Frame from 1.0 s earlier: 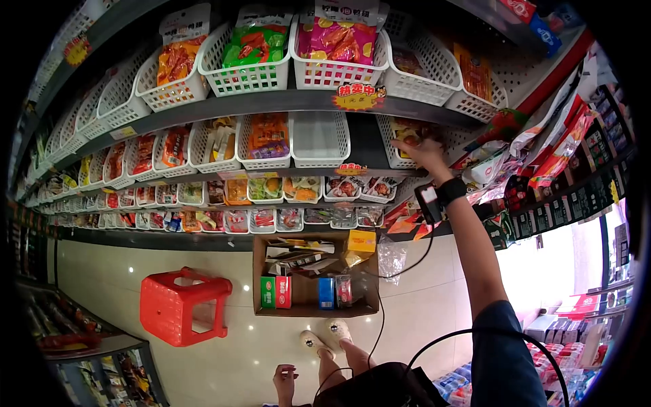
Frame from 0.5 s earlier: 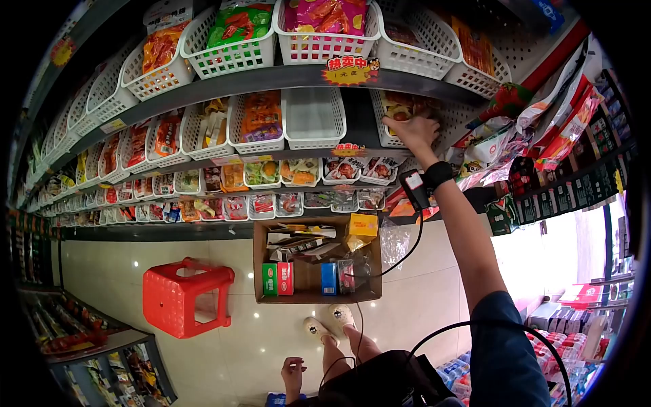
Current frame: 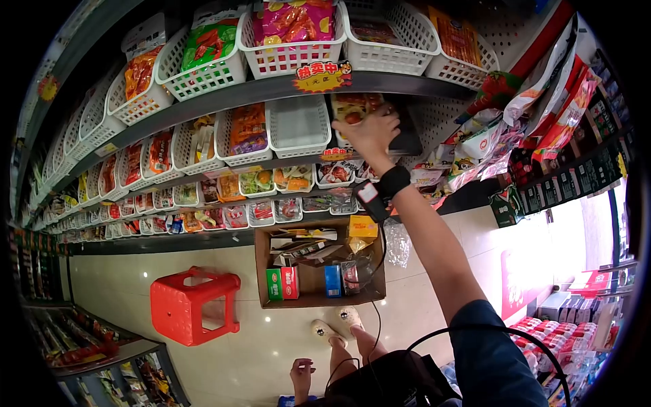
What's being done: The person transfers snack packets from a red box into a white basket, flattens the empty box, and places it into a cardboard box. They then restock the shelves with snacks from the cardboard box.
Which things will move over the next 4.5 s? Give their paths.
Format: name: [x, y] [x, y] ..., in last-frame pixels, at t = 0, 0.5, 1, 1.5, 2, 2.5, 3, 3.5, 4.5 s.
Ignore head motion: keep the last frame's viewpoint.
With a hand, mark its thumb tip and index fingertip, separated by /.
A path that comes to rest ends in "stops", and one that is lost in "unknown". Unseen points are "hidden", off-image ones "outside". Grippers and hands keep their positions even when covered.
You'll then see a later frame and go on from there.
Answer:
white basket of yellow sausage snack packets: [359, 120] [357, 121] [357, 121] [355, 118] [355, 120] [381, 120] stops
empty white plastic basket: [299, 125] [299, 125] [299, 125] [299, 125] [299, 125] [326, 122] [332, 117] stops
small purple snack packet: [249, 147] [249, 147] [249, 147] [249, 147] [249, 147] [249, 147] [243, 146] [249, 131] [351, 99]
right hand: [335, 124]/[391, 106] [393, 111]/[402, 102] [397, 102]/[400, 96] [336, 123]/[357, 95] [329, 119]/[353, 90] [354, 118]/[377, 93] [244, 146]/[243, 133] [242, 145]/[245, 126] [359, 239]/[365, 219]

